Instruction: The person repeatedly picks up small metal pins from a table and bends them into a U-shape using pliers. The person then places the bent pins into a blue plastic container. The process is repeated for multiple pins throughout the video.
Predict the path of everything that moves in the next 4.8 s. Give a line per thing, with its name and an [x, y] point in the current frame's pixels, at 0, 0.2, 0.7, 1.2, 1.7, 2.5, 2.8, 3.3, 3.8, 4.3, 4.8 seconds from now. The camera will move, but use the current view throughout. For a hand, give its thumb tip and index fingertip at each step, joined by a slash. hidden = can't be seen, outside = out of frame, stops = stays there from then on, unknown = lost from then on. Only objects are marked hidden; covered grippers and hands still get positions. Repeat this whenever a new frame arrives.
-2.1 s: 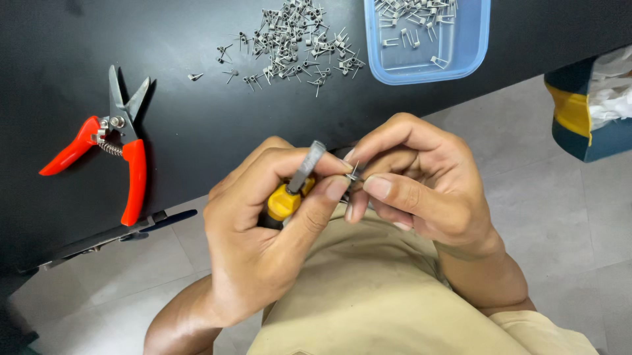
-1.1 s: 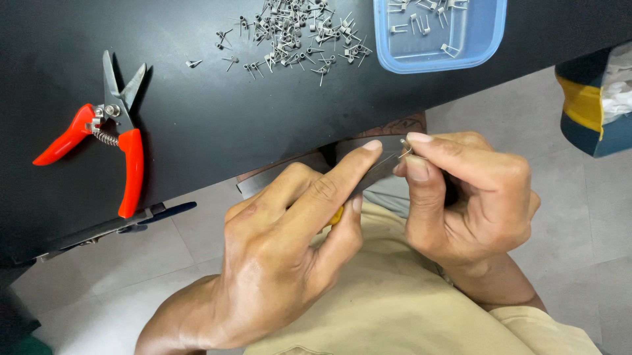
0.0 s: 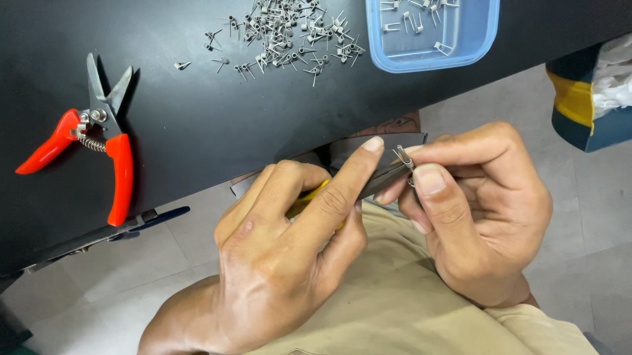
yellow-handled pliers: [341, 192] [345, 199] [335, 194] [256, 173] [171, 86] [276, 199] [332, 234] [320, 186] [327, 206] [329, 199] [335, 194]
black-handled metal rod tool: [415, 185] [420, 195] [420, 181] [434, 160] [360, 140] [359, 179] [398, 193] [437, 173] [434, 175] [412, 175] [410, 186]
small coiled metal pin: [405, 159] [408, 163] [412, 157] [425, 137] hidden hidden hidden hidden hidden hidden hidden
small coiled metal pin: [181, 66] [181, 66] [181, 66] [181, 66] [218, 91] [296, 142] [357, 161] [381, 131] [397, 147] [400, 146] [400, 157]
left hand: [336, 179]/[371, 148] [340, 187]/[373, 154] [315, 174]/[359, 144] [263, 148]/[268, 109] [172, 67]/[169, 77] [314, 159]/[290, 145] [342, 185]/[345, 169] [326, 178]/[341, 130] [338, 196]/[352, 153] [336, 186]/[347, 149] [332, 177]/[366, 146]
right hand: [425, 168]/[425, 159] [428, 170]/[422, 165] [426, 150]/[433, 153] [444, 127]/[448, 138] [352, 128]/[334, 89] [351, 153]/[313, 125] [377, 165]/[354, 151] [390, 136]/[401, 127] [411, 151]/[416, 136] [423, 163]/[409, 144] [420, 166]/[420, 158]

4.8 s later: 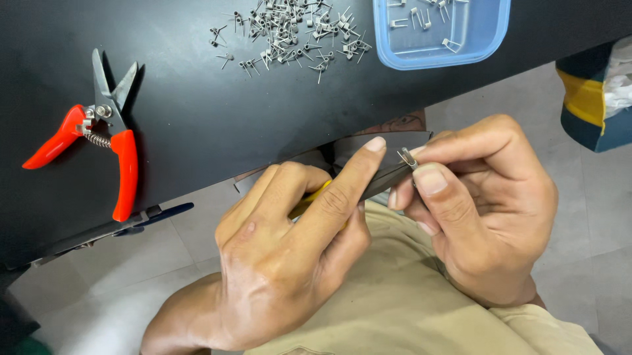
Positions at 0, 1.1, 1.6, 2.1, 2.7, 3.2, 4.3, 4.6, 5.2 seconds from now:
yellow-handled pliers: [341, 195] [305, 193] [240, 124] [239, 144] [242, 140] [238, 145] [283, 186] [297, 197] [309, 216]
black-handled metal rod tool: [417, 187] [442, 174] [418, 110] [351, 145] [337, 165] [340, 165] [389, 173] [396, 188] [391, 194]
small coiled metal pin: [408, 159] [439, 146] hidden hidden hidden hidden hidden hidden hidden
small coiled metal pin: hidden hidden hidden hidden hidden hidden [333, 138] [340, 144] [373, 167]
left hand: [337, 178]/[373, 148] [302, 171]/[318, 135] [243, 128]/[255, 83] [251, 126]/[250, 121] [241, 138]/[246, 120] [252, 118]/[248, 121] [299, 178]/[300, 130] [301, 191]/[312, 141] [319, 199]/[331, 164]
right hand: [427, 167]/[427, 159] [458, 141]/[463, 149] [419, 87]/[407, 53] [344, 132]/[328, 113] [322, 149]/[308, 140] [324, 147]/[309, 138] [348, 142]/[352, 133] [356, 151]/[360, 143] [394, 167]/[389, 162]

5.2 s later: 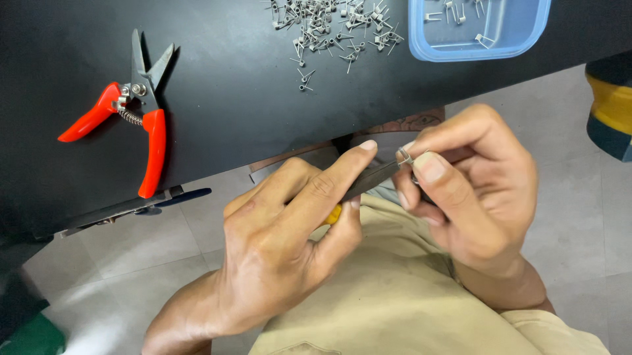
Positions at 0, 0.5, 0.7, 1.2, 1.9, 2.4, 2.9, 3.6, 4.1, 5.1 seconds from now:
yellow-handled pliers: [338, 202] [342, 198] [349, 192] [368, 205] [363, 197] [362, 200] [290, 108] [302, 135] [324, 152] [343, 189]
black-handled metal rod tool: [421, 185] [437, 178] [433, 185] [444, 196] [448, 191] [450, 193] [454, 115] [422, 136] [438, 139] [443, 180]
small coiled metal pin: [405, 157] [428, 145] [422, 156] [432, 164] [437, 165] [437, 178] hidden hidden hidden hidden
small coiled metal pin: [303, 88] [303, 88] [303, 88] [303, 88] [303, 88] [303, 88] [332, 95] [372, 105] [390, 103] [414, 148]
left hand: [347, 187]/[364, 152] [341, 183]/[363, 148] [343, 177]/[379, 148] [370, 190]/[396, 155] [336, 181]/[389, 148] [336, 181]/[388, 156] [304, 93]/[296, 87] [335, 119]/[325, 94] [338, 144]/[349, 97] [352, 173]/[375, 137]
right hand: [426, 157]/[420, 154] [453, 160]/[437, 143] [447, 169]/[445, 157] [452, 169]/[447, 166] [453, 160]/[451, 159] [458, 176]/[459, 175] [453, 95]/[458, 40] [379, 110]/[379, 96] [396, 103]/[406, 94] [436, 145]/[425, 150]

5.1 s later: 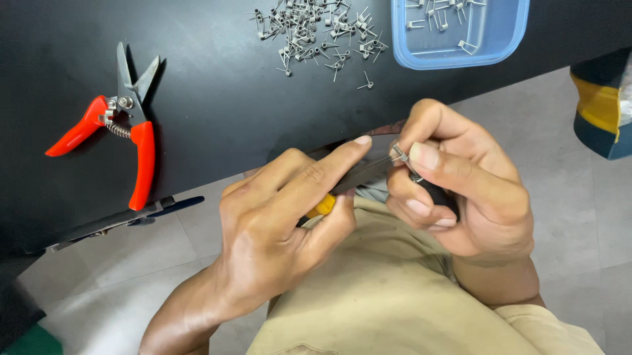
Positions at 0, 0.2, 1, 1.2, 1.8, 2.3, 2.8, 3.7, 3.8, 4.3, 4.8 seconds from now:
yellow-handled pliers: [329, 197] [328, 199] [349, 199] [343, 202] [340, 202] [322, 122] [347, 148] [359, 172] [359, 175] [361, 193] [355, 200]
black-handled metal rod tool: [427, 186] [423, 187] [434, 196] [439, 192] [435, 178] [468, 112] [426, 159] [471, 172] [475, 174] [476, 178] [458, 189]
small coiled metal pin: [398, 155] [398, 153] [417, 164] [422, 165] [424, 166] hidden hidden hidden hidden hidden hidden
small coiled metal pin: [368, 85] [368, 85] [368, 85] [368, 85] [368, 85] [378, 93] [389, 101] [415, 124] [419, 126] [441, 135] [437, 154]
left hand: [339, 180]/[359, 145] [345, 182]/[357, 145] [341, 180]/[378, 150] [329, 185]/[371, 161] [329, 183]/[364, 149] [341, 108]/[339, 93] [365, 113]/[385, 107] [369, 167]/[394, 118] [365, 171]/[390, 121] [376, 186]/[395, 141] [364, 187]/[388, 148]
right hand: [419, 152]/[408, 157] [420, 153]/[410, 153] [437, 163]/[429, 163] [437, 154]/[420, 171] [440, 159]/[449, 157] [473, 90]/[476, 34] [425, 130]/[389, 103] [430, 133]/[435, 124] [431, 133]/[439, 124] [455, 144]/[465, 130] [461, 156]/[447, 156]

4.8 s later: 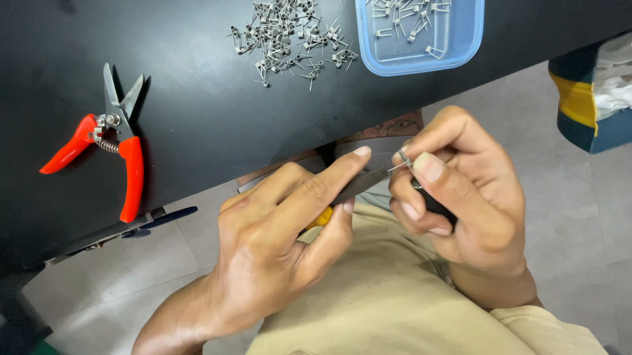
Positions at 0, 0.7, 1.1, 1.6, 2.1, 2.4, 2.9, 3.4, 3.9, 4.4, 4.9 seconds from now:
yellow-handled pliers: [329, 207] [339, 195] [332, 203] [334, 191] [255, 131] [263, 126] [270, 142] [257, 195] [296, 195] [314, 215] [308, 216]
black-handled metal rod tool: [425, 193] [413, 186] [428, 187] [424, 178] [454, 108] [424, 117] [368, 150] [358, 198] [399, 186] [411, 198] [399, 206]
small coiled metal pin: hidden hidden hidden hidden hidden hidden hidden [314, 165] [343, 146] [369, 160] [369, 175]
left hand: [339, 194]/[357, 157] [344, 180]/[371, 150] [339, 193]/[361, 163] [328, 178]/[354, 143] [266, 116]/[272, 86] [265, 132]/[276, 88] [278, 131]/[277, 125] [302, 171]/[295, 168] [305, 193]/[313, 144] [317, 206]/[329, 164] [318, 202]/[335, 170]
right hand: [425, 161]/[414, 162] [422, 164]/[421, 161] [423, 149]/[412, 168] [413, 151]/[426, 155] [463, 83]/[455, 63] [426, 102]/[413, 70] [360, 133]/[341, 107] [333, 173]/[316, 151] [354, 151]/[360, 145] [381, 170]/[391, 157] [388, 173]/[382, 176]

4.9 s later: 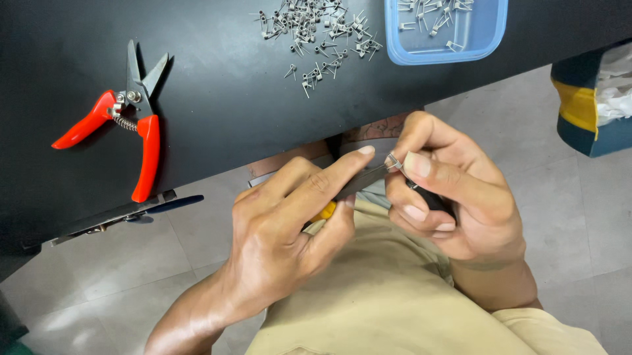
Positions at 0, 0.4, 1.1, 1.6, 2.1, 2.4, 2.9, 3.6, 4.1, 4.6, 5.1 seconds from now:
yellow-handled pliers: [331, 201] [333, 195] [355, 205] [348, 191] [342, 189] [346, 191] [269, 106] [288, 138] [318, 171] [338, 169] [343, 176]
black-handled metal rod tool: [423, 192] [411, 180] [431, 195] [431, 186] [425, 184] [422, 181] [471, 94] [377, 149] [397, 163] [437, 159] [441, 162]
small coiled metal pin: [394, 162] [400, 153] [413, 165] [419, 161] [409, 165] [407, 162] hidden hidden hidden hidden hidden
small coiled metal pin: hidden hidden hidden hidden hidden hidden hidden [343, 119] [351, 131] [396, 125] [404, 127]
left hand: [339, 189]/[362, 155] [330, 185]/[358, 153] [362, 192]/[385, 159] [335, 176]/[375, 149] [334, 174]/[373, 150] [332, 172]/[373, 142] [284, 94]/[283, 69] [329, 121]/[326, 127] [354, 136]/[344, 136] [344, 164]/[363, 121] [345, 164]/[365, 119]
right hand: [413, 160]/[407, 163] [423, 164]/[413, 153] [432, 169]/[427, 167] [433, 155]/[429, 161] [422, 161]/[427, 168] [417, 162]/[424, 164] [475, 71]/[490, 19] [369, 129]/[342, 108] [371, 153]/[357, 120] [402, 123]/[405, 115] [410, 136]/[423, 122]

